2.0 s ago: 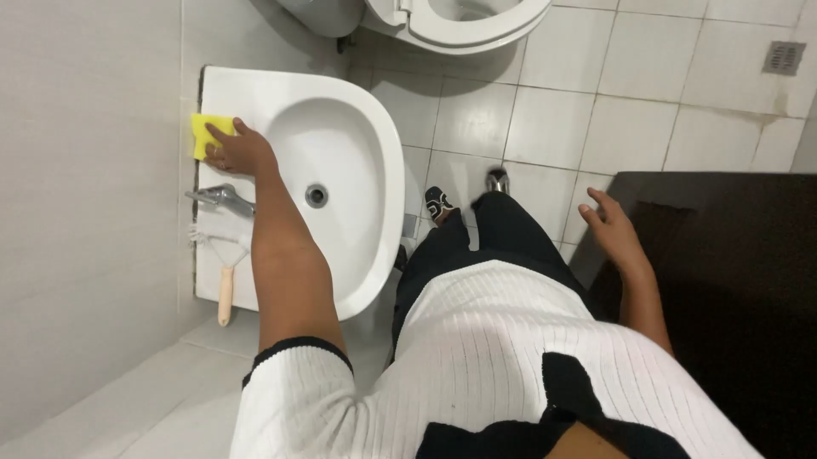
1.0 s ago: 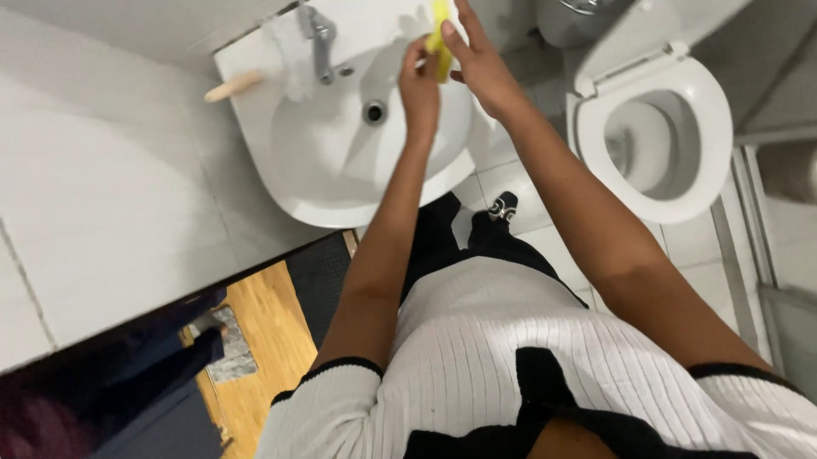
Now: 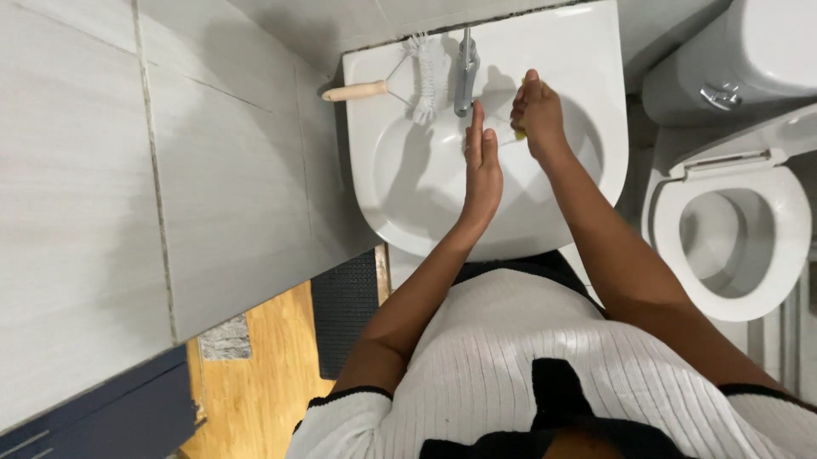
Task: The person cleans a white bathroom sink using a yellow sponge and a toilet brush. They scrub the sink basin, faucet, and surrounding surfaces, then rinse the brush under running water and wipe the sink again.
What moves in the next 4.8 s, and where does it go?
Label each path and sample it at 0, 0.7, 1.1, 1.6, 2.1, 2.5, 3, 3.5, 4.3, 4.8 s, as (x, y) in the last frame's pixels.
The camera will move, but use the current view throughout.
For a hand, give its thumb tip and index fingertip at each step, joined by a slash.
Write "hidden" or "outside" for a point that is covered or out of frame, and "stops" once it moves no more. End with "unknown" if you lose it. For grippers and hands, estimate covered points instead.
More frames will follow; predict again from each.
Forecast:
yellow sponge: (521, 125) (502, 53) (527, 52) (562, 44) (577, 45) (583, 38) (577, 26) (565, 33) (554, 64) (550, 57)
white brush with beige handle: (387, 87) (387, 87) (387, 87) (387, 87) (387, 87) (387, 87) (387, 87) (392, 82) (435, 185) (459, 191)
left hand: (488, 131)/(478, 103) (458, 143)/(441, 125) (458, 147)/(450, 127) (469, 148)/(460, 129) (492, 134)/(478, 108) (492, 131)/(468, 107) (475, 138)/(456, 113) (384, 118)/(384, 70) (425, 198)/(425, 181) (449, 203)/(448, 189)
right hand: (533, 70)/(524, 98) (503, 73)/(488, 41) (534, 76)/(520, 36) (575, 72)/(557, 29) (589, 77)/(572, 30) (587, 54)/(576, 23) (589, 40)/(573, 12) (586, 53)/(561, 18) (571, 90)/(541, 59) (566, 83)/(544, 45)

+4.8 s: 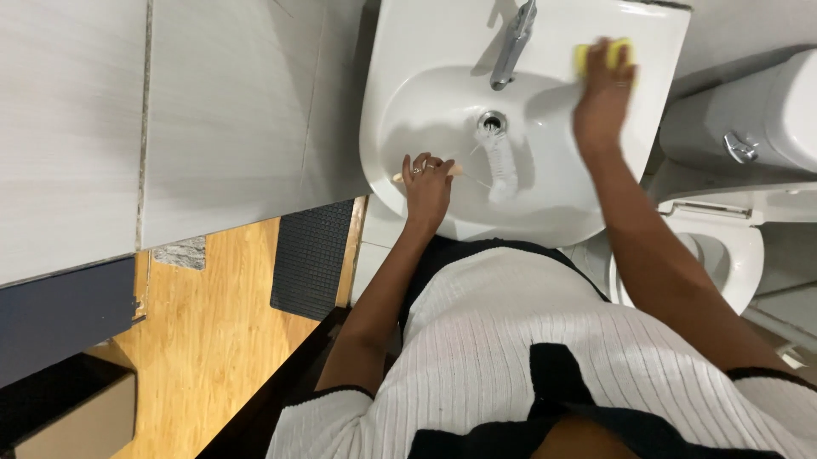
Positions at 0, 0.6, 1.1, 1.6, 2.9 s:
yellow sponge: (600, 57) (595, 24) (595, 41) (428, 54) (474, 18)
right hand: (605, 91)/(599, 41) (592, 60)/(587, 9) (600, 42)/(605, 41) (444, 55)/(434, 47) (450, 48)/(471, 14)

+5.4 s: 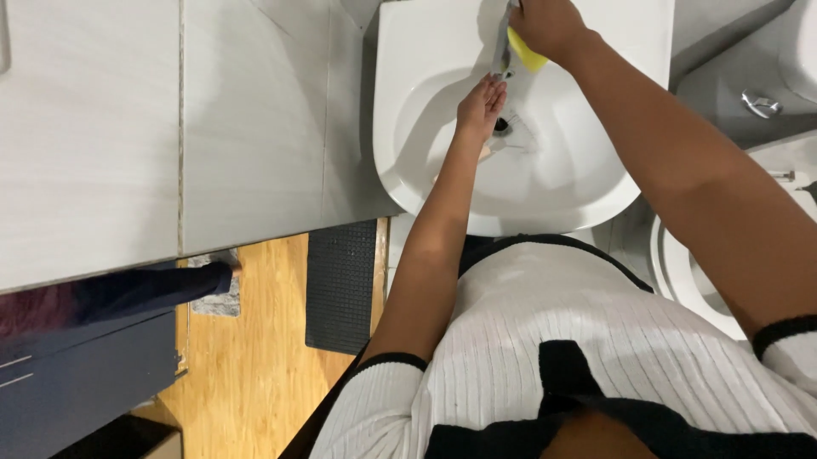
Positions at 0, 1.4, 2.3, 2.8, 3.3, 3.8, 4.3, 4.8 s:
yellow sponge: (526, 48) (507, 52) (511, 53) (521, 67) (487, 107) (495, 125) (510, 104) (504, 81)
left hand: (488, 74)/(494, 77) (488, 71)/(495, 74) (493, 70)/(497, 70) (485, 81)/(490, 75) (480, 108)/(475, 95) (455, 163)/(456, 152) (449, 186)/(453, 180) (452, 187)/(455, 181)
right hand: (518, 10)/(525, 12) (523, 30)/(519, 35) (508, 10)/(511, 21) (553, 17)/(536, 32) (492, 82)/(492, 80) (503, 92)/(497, 90) (500, 85)/(495, 84) (578, 14)/(597, 3)

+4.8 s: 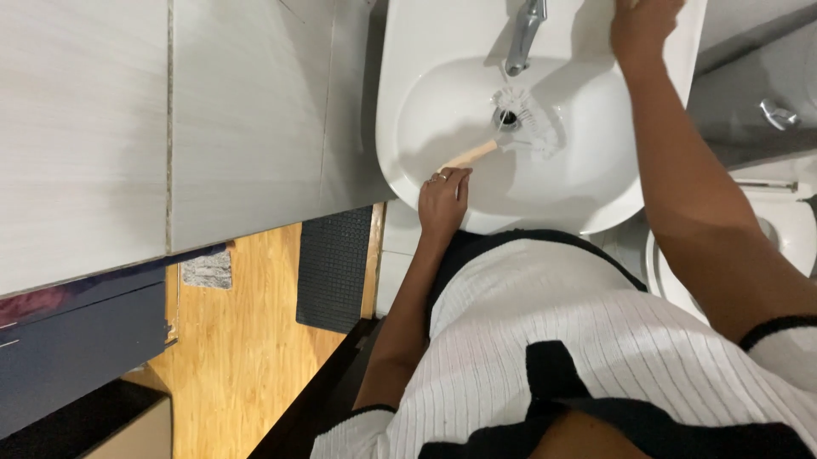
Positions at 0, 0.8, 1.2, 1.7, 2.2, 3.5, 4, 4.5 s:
yellow sponge: (529, 64) (523, 13) (519, 40) (516, 55) (511, 86) outside (531, 6) (530, 19)
right hand: outside (541, 25)/(521, 4) (538, 49)/(516, 28) (533, 65)/(509, 43) (536, 76)/(529, 57) outside outside outside

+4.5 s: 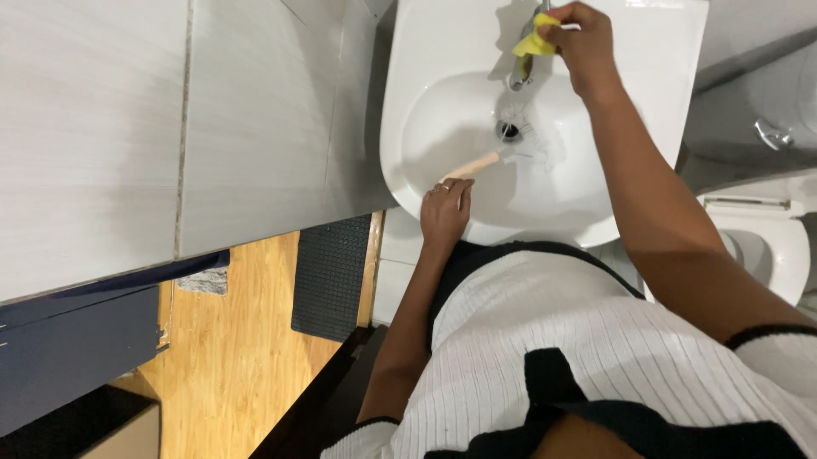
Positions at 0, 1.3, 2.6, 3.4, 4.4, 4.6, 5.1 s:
yellow sponge: (536, 38) (563, 34) (537, 63) (592, 28) (614, 64) (635, 107) (645, 100)
right hand: (541, 21)/(547, 17) (606, 6)/(608, 5) (535, 79)/(542, 72) (579, 50)/(590, 16) (594, 86)/(628, 46) (612, 133)/(620, 108) (657, 133)/(641, 95)

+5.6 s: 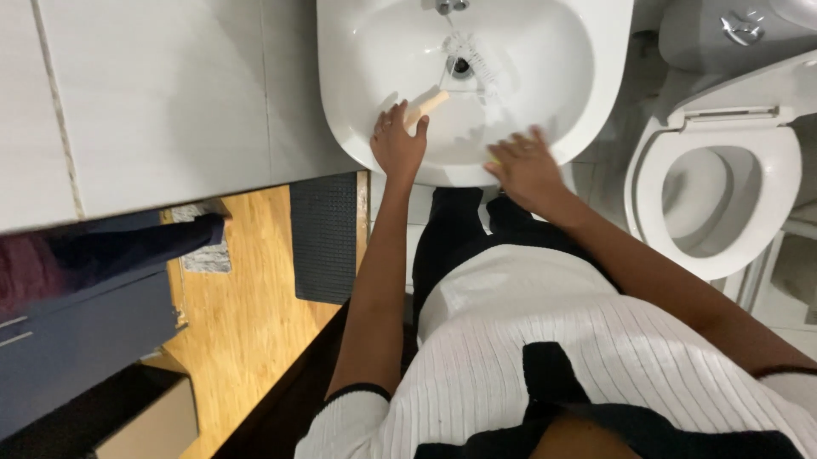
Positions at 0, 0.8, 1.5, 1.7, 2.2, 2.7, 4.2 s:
yellow sponge: (495, 161) (541, 68) (525, 124) (522, 134) (402, 141) (425, 150) (492, 95)
white brush with beige handle: (446, 94) (449, 85) (401, 79) (406, 83) (407, 81) (408, 81) (424, 95)
left hand: (425, 119)/(406, 105) (426, 118)/(415, 120) (374, 116)/(362, 104) (377, 117)/(365, 103) (376, 115)/(365, 100) (372, 114)/(368, 102) (409, 119)/(406, 107)
right hand: (484, 165)/(491, 146) (546, 49)/(543, 65) (468, 147)/(462, 132) (525, 132)/(524, 117) (404, 149)/(401, 143) (432, 151)/(430, 144) (501, 80)/(496, 81)

